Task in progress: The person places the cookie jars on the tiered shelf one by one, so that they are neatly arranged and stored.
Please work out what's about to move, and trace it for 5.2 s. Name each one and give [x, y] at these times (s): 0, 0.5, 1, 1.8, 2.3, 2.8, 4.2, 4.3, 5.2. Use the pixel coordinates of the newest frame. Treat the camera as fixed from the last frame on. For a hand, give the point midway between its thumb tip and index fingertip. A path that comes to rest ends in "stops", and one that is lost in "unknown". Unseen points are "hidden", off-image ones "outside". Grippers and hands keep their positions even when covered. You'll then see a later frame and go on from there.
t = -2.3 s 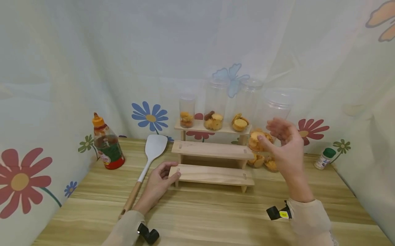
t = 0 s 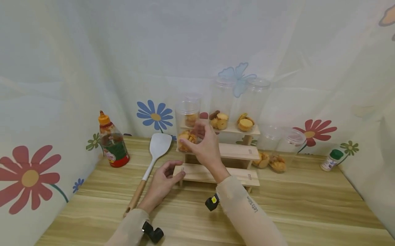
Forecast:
right hand: [185, 131] [185, 134] [186, 135] [210, 135] [243, 130] [278, 123] [294, 140] [291, 142] [279, 150]

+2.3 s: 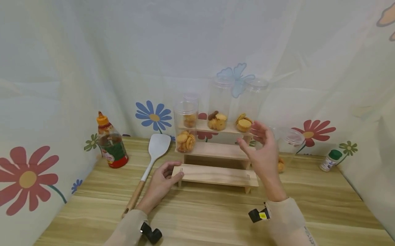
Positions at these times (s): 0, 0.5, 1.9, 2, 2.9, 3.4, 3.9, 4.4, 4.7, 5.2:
clear plastic cookie jar: [286, 150] [286, 150] [286, 150] [286, 150] [285, 151] [288, 151] [302, 140] [316, 126] [302, 123] [266, 126]
right hand: [241, 130] [276, 124] [292, 140] [290, 142] [277, 150] [280, 149] [291, 140] [302, 128] [289, 126] [256, 126]

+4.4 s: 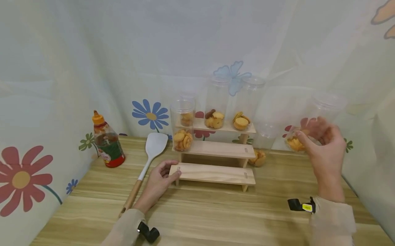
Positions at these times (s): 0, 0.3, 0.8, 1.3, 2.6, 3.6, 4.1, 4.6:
clear plastic cookie jar: [312, 124] [298, 122] [263, 124] [226, 126] [215, 130] stops
right hand: [299, 127] [285, 125] [253, 125] [220, 126] [210, 134] [211, 138] [224, 137] [252, 131]

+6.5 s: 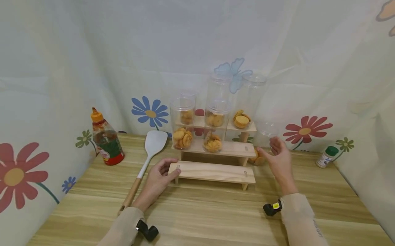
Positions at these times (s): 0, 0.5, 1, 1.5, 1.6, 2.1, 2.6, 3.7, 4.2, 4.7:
clear plastic cookie jar: [262, 143] [262, 144] [262, 144] [266, 143] [268, 142] [278, 134] [279, 127] [250, 132] [246, 129] [246, 129]
right hand: [260, 141] [257, 144] [257, 144] [259, 143] [261, 142] [270, 135] [270, 128] [243, 134] [241, 136] [240, 139]

